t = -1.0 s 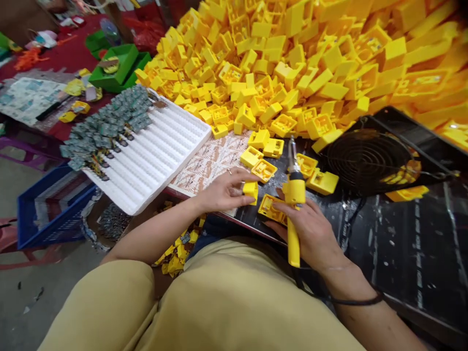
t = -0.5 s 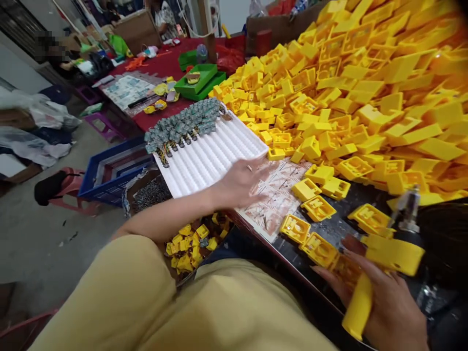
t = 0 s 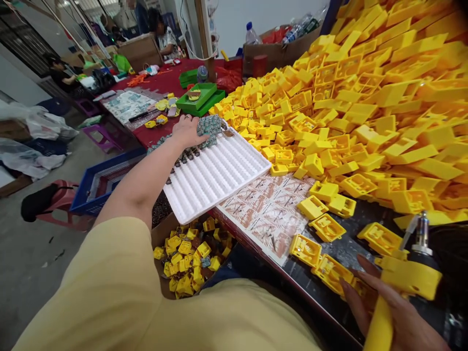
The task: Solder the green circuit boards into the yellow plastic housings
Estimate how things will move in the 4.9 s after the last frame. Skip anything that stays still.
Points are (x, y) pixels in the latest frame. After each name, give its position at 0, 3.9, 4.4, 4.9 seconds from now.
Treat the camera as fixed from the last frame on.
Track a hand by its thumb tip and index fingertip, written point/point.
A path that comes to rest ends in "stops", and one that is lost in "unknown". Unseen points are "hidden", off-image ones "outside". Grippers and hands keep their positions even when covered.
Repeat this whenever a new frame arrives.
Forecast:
yellow soldering gun: (406, 281) (445, 295) (342, 244) (403, 274)
yellow plastic housing: (334, 275) (334, 275) (340, 278) (347, 282)
bunch of green circuit boards: (196, 132) (242, 152) (246, 157) (246, 157)
left hand: (213, 136)/(199, 120) (303, 172)/(279, 176) (284, 224)/(279, 217) (273, 236)/(273, 233)
right hand: (344, 280)/(353, 262) (353, 286)/(381, 277) (317, 265)/(315, 251) (341, 291)/(357, 278)

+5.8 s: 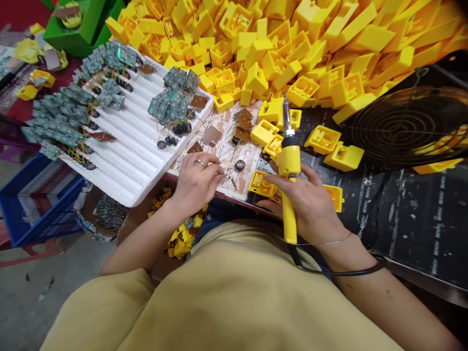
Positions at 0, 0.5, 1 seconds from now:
left hand: (222, 173)/(221, 176) (250, 174)/(247, 177) (251, 173)/(244, 177)

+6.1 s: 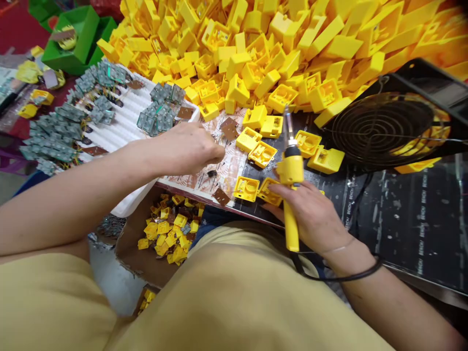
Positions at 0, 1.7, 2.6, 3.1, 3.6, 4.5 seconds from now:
yellow soldering gun: (292, 175) (328, 242) (326, 229) (324, 233) (321, 237) (323, 226)
left hand: (208, 156)/(208, 164) (249, 187)/(245, 191) (251, 182)/(248, 185) (250, 187)/(244, 191) (250, 187)/(244, 191) (254, 180)/(252, 182)
right hand: (270, 201)/(268, 189) (336, 260)/(339, 257) (331, 244)/(335, 251) unknown

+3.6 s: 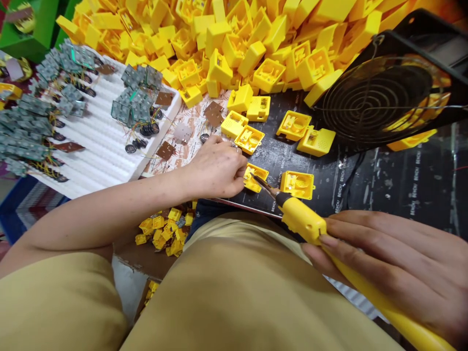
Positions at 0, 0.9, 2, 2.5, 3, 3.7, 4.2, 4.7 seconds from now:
yellow soldering gun: (306, 222) (308, 211) (337, 203) (347, 170) (306, 167) (331, 158) (340, 150) (329, 122)
yellow plastic housing: (255, 177) (255, 177) (255, 177) (255, 177) (250, 187) (246, 182) stops
yellow plastic housing: (298, 185) (298, 185) (298, 185) (298, 185) (273, 185) (272, 181) stops
brown-backed circuit board with wires: (214, 114) (214, 114) (214, 114) (214, 114) (214, 114) (211, 114) (215, 67) (263, 156)
left hand: (237, 176)/(231, 180) (240, 168)/(239, 170) (239, 167)/(236, 171) (237, 167)/(236, 171) (254, 198)/(266, 168) (211, 126)/(203, 117) (217, 85)/(219, 75) (223, 141)/(227, 128)
right hand: (305, 244)/(320, 246) (316, 225)/(319, 218) (328, 222)/(341, 225) (301, 198)/(310, 184) (278, 194)/(281, 175) (282, 190)/(296, 166) (297, 181)/(294, 165) (268, 161)/(279, 153)

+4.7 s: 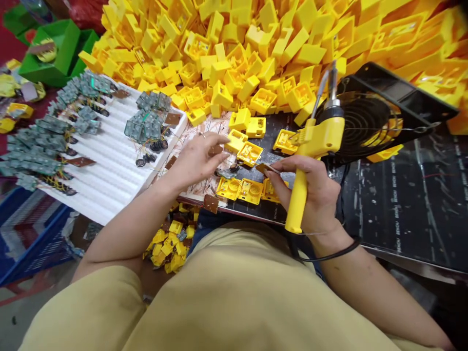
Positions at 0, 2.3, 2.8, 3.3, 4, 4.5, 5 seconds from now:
yellow soldering gun: (318, 141) (345, 237) hidden hidden (335, 221) (363, 192) (343, 167)
yellow plastic housing: (249, 153) (249, 153) (249, 153) (249, 153) (249, 153) (249, 153) (266, 166)
brown-backed circuit board with wires: (265, 169) hidden hidden hidden hidden hidden (239, 182)
left hand: (228, 156)/(231, 144) (256, 184)/(252, 189) (258, 181)/(256, 184) (258, 179)/(254, 182) (257, 179)/(253, 182) (256, 162)/(250, 163) (282, 144)/(259, 155)
right hand: (270, 172)/(280, 166) (341, 262)/(349, 255) unknown

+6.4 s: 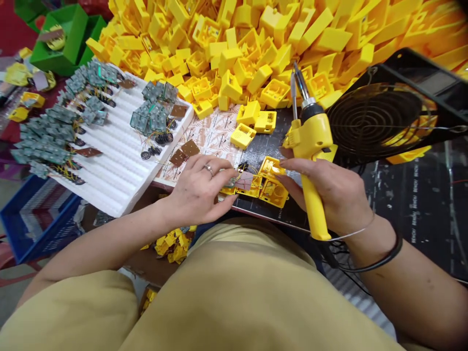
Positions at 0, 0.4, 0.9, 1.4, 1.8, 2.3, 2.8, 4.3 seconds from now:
yellow soldering gun: (311, 141) (314, 144) (326, 144) (360, 206) (326, 205) (344, 202) hidden (390, 192)
left hand: (235, 192)/(236, 174) (243, 178)/(236, 180) (260, 161)/(255, 163) (254, 167)/(254, 171) (255, 166)/(253, 170) (255, 166)/(253, 171) (261, 160)/(261, 161) (264, 158)/(262, 158)
right hand: (282, 174)/(280, 165) (289, 178)/(287, 166) (292, 174)/(294, 167) (370, 227)/(395, 194) (327, 224)/(341, 227) (362, 226)/(357, 220) unknown

